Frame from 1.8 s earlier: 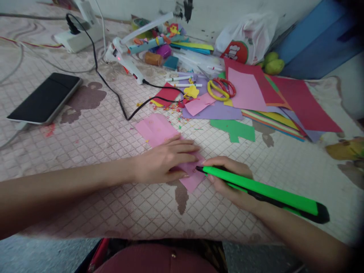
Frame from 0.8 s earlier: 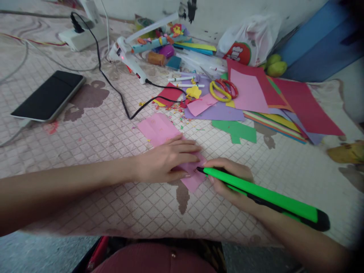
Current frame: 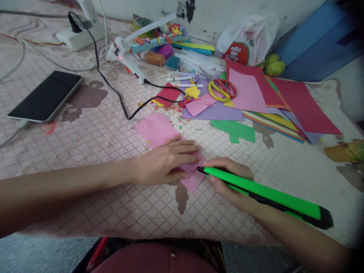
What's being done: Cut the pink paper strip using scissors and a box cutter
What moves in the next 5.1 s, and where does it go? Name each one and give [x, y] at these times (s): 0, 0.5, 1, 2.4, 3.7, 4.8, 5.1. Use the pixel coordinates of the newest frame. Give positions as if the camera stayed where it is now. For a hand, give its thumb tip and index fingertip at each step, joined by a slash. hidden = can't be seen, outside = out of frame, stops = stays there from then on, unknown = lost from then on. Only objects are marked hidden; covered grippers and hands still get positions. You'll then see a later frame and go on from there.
green and black box cutter: [264, 195] [264, 194] [263, 194] [270, 184] [264, 190] [268, 189] [269, 190]
left hand: [188, 175]/[202, 162] [189, 175]/[202, 161] [189, 175]/[202, 162] [190, 177]/[200, 159] [185, 198]/[192, 195] [186, 196]/[192, 194] [187, 193]/[191, 187]

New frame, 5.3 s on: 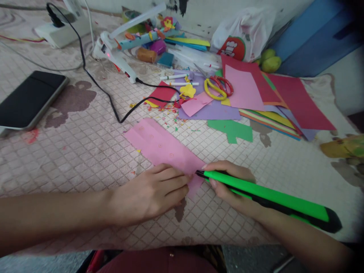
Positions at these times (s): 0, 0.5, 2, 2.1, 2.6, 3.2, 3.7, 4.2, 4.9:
green and black box cutter: [268, 197] [266, 199] [268, 202] [267, 202] [267, 203] [266, 208] [272, 206] [269, 203] [267, 203]

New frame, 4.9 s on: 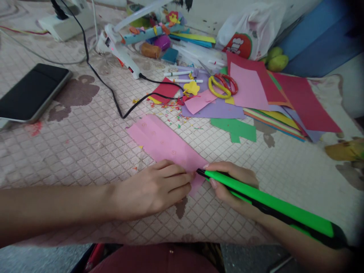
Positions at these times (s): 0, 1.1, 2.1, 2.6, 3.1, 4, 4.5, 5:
green and black box cutter: [271, 203] [268, 208] [266, 194] [265, 194] [264, 191] [269, 196] [268, 198] [267, 203]

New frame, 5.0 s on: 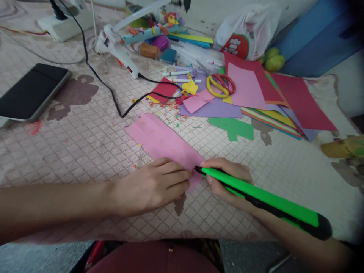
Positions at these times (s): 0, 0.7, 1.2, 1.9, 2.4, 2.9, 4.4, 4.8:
green and black box cutter: [263, 198] [265, 197] [266, 198] [287, 189] [282, 160] [276, 165] [280, 181] [283, 178]
left hand: [182, 194]/[186, 190] [182, 193]/[186, 190] [182, 194]/[187, 189] [180, 190]/[195, 164] [183, 159]/[190, 148] [188, 159]/[190, 160] [191, 172]/[190, 148] [182, 161]/[194, 143]
right hand: [209, 175]/[203, 169] [211, 175]/[204, 170] [208, 176]/[204, 169] [223, 166]/[219, 158] [234, 148]/[229, 141] [226, 155]/[222, 148] [223, 165]/[217, 158] [225, 162]/[221, 155]

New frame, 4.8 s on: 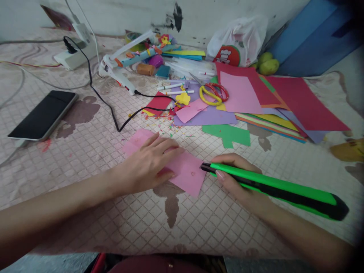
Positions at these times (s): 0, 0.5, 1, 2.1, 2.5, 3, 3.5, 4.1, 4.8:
green and black box cutter: [273, 189] [269, 185] [267, 193] [264, 195] [265, 195] [262, 196] [266, 196] [263, 196] [266, 196]
left hand: [175, 171]/[186, 153] [177, 172]/[176, 152] [181, 183]/[189, 169] [183, 186]/[194, 172] [182, 186]/[193, 174] [183, 186]/[195, 171] [182, 185]/[193, 175] [183, 187]/[194, 169] [182, 186]/[194, 173]
right hand: [216, 172]/[211, 164] [214, 171]/[209, 165] [211, 176]/[205, 171] stops

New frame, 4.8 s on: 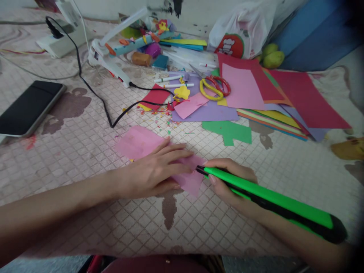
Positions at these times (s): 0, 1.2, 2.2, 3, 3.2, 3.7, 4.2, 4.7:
green and black box cutter: [270, 199] [270, 198] [266, 205] [265, 200] [265, 201] [278, 200] [277, 201] [276, 208]
right hand: [211, 177]/[204, 170] [211, 176]/[205, 168] [210, 177]/[204, 170] [209, 178]/[203, 169] [207, 178]/[204, 171] [218, 174]/[212, 165] [218, 175]/[213, 166] [218, 180]/[214, 169]

